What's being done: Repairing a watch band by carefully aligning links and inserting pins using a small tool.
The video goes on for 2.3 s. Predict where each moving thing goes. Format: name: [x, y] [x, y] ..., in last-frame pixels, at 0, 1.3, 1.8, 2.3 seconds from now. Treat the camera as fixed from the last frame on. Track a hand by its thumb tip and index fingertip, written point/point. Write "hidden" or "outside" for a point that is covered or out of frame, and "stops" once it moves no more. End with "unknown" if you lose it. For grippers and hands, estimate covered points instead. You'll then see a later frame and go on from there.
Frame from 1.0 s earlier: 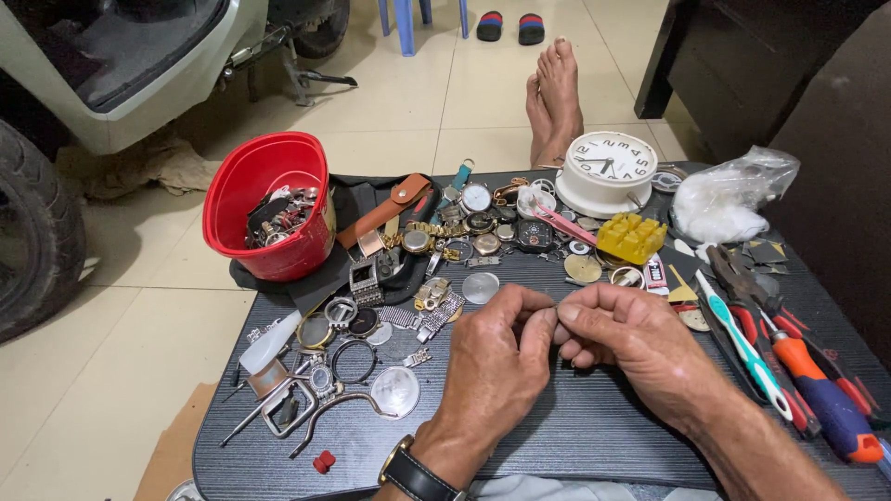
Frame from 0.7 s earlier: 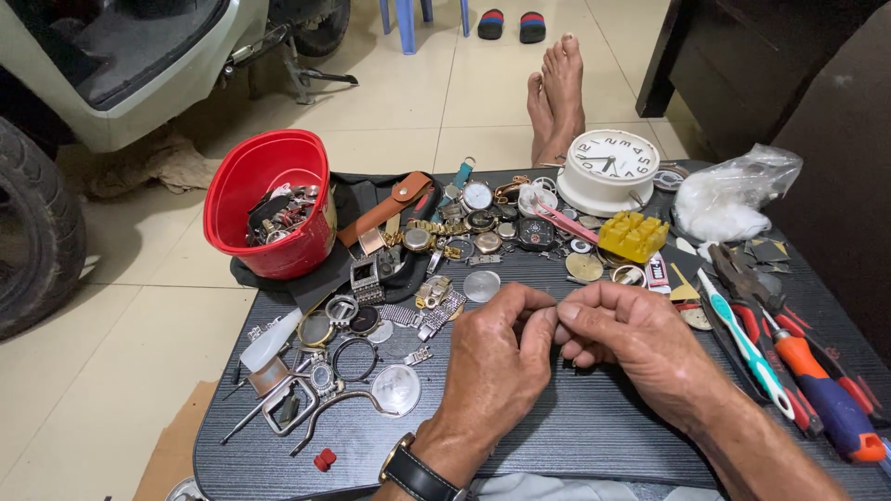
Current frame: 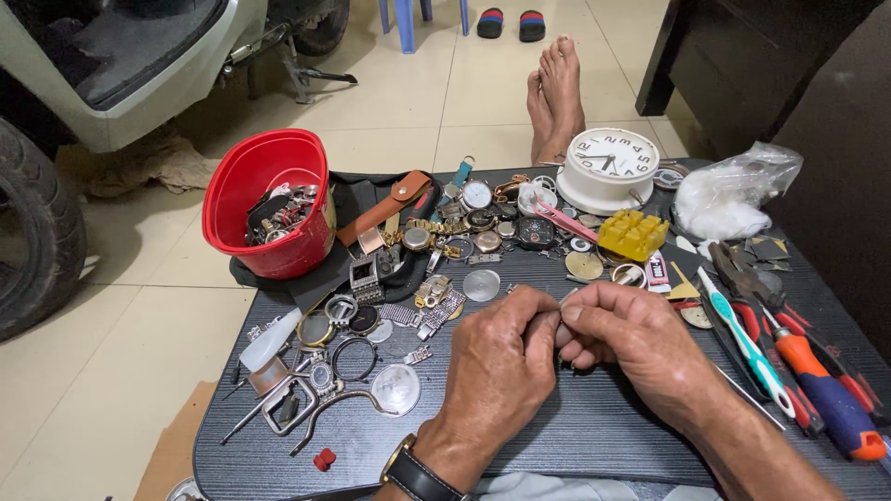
small metal hammer: [732, 384] [642, 300] [639, 301] [633, 296]
left hand: [548, 322]/[553, 319] [526, 303]/[531, 301] [525, 303]/[533, 304] [519, 300]/[523, 294]
right hand: [576, 315]/[563, 325] [647, 319]/[658, 300] [654, 321]/[653, 305] [645, 311]/[644, 299]

